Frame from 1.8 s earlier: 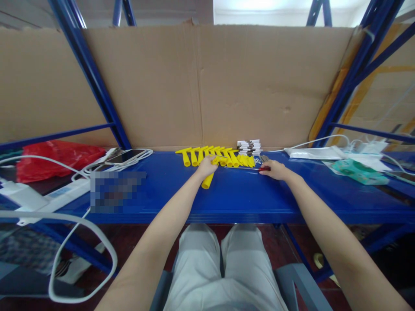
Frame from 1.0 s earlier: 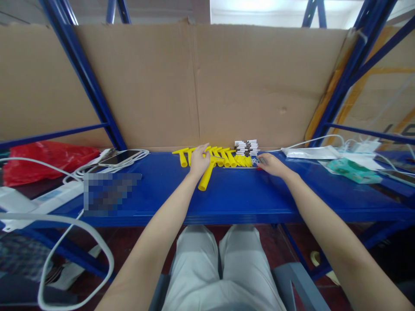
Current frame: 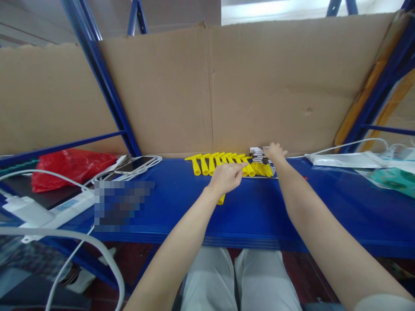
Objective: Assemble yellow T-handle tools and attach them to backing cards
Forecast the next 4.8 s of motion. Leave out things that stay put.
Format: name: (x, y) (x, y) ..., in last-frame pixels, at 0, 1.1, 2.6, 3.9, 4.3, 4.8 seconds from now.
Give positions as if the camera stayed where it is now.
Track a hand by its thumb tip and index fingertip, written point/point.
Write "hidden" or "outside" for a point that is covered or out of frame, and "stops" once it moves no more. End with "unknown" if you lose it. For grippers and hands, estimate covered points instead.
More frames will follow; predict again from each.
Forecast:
black and white backing card: (267, 149) (267, 149) (269, 154) (260, 143) (241, 152) (240, 149)
left hand: (239, 170)/(248, 166) (241, 172)/(250, 168) (237, 171)/(246, 168) (231, 159)/(233, 155) (232, 159)/(232, 155) (233, 154)/(225, 157)
right hand: (263, 147)/(269, 146) (261, 146)/(264, 145) (269, 151)/(268, 152) (269, 142)/(270, 139) (247, 159)/(243, 156) (252, 153)/(251, 146)

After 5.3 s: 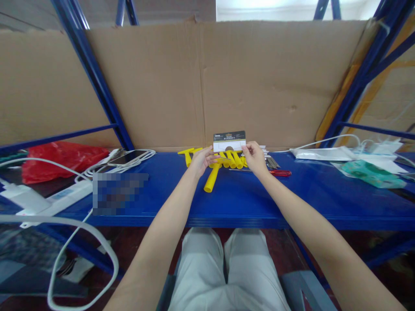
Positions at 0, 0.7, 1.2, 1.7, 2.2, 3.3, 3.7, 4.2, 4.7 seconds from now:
yellow T-handle scraper: (213, 176) (211, 175) (204, 165) (198, 155) (200, 156) (228, 160) (235, 169) (237, 170) (237, 173)
black and white backing card: (230, 142) (235, 141) (235, 141) (230, 149) (227, 151) (222, 152) (223, 151) (225, 150) (226, 152)
left hand: (212, 147)/(214, 148) (220, 165)/(219, 165) unknown

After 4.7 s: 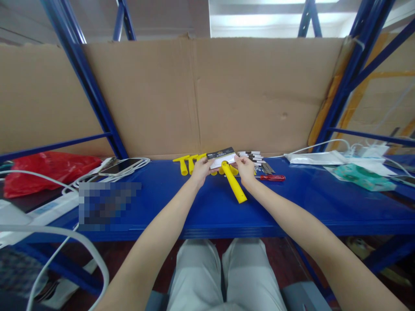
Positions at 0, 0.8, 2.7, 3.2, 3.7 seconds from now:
yellow T-handle scraper: (231, 180) (230, 179) (275, 159) (301, 167) (324, 174)
black and white backing card: (221, 158) (216, 161) (267, 133) (293, 146) (315, 157)
left hand: (215, 159)/(214, 156) (208, 162)/(203, 156) (212, 152)/(212, 153) (221, 162)/(218, 159) (223, 167)/(220, 162)
right hand: (233, 153)/(235, 160) (219, 170)/(225, 156) (265, 149)/(263, 142) unknown

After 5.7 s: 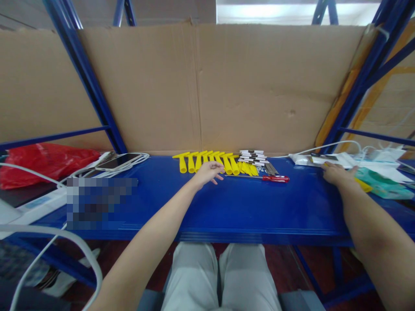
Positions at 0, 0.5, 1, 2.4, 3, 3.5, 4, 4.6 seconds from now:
yellow T-handle scraper: (358, 182) (356, 181) (354, 180) (339, 173) stops
yellow T-handle scraper: (182, 162) (182, 162) (182, 162) (180, 161) (178, 153) (177, 145) (184, 145) (188, 146)
left hand: (222, 169)/(224, 168) (223, 171)/(225, 169) (224, 172)/(227, 171) (184, 163)/(174, 161) unknown

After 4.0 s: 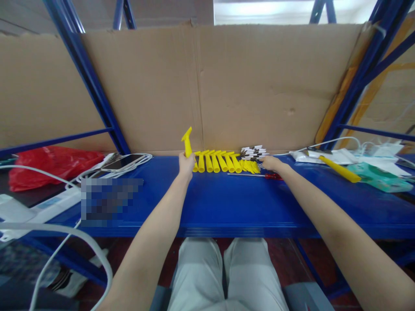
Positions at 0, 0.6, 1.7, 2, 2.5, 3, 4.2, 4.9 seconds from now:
yellow T-handle scraper: (187, 144) (191, 145) (193, 147) (193, 142) (212, 156) (221, 172) stops
left hand: (193, 155)/(191, 153) (196, 156)/(195, 153) (197, 157)/(196, 155) (199, 150)/(193, 148) (218, 158)/(214, 156) (229, 175)/(226, 169) (230, 178)/(228, 173) (230, 177)/(228, 173)
right hand: (263, 164)/(257, 162) (262, 163)/(255, 160) (267, 164)/(259, 161) (268, 161)/(261, 159) (276, 160)/(268, 158) (272, 165)/(277, 169) (274, 168)/(279, 167) (276, 161)/(277, 164)

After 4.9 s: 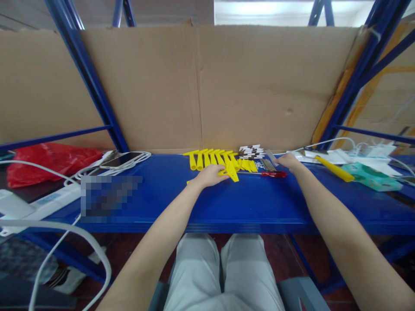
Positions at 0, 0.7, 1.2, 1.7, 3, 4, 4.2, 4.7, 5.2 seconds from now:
metal scraper blade: (272, 158) (238, 161) (233, 167) (235, 164) (232, 165) (233, 164) (232, 164) (233, 165) (229, 165)
left hand: (227, 176)/(226, 171) (226, 173)/(223, 168) (225, 173)/(223, 166) (226, 172)/(223, 165) (225, 171)/(230, 163) (226, 172)/(232, 163) (226, 172)/(232, 163) (225, 171)/(230, 163) (223, 171)/(227, 164)
right hand: (273, 160)/(274, 163) (239, 166)/(248, 166) (233, 172)/(240, 171) (233, 169)/(241, 170) (232, 167)/(238, 170) (231, 169)/(239, 171) (230, 168)/(239, 171) (231, 168)/(236, 171) (242, 157)/(246, 159)

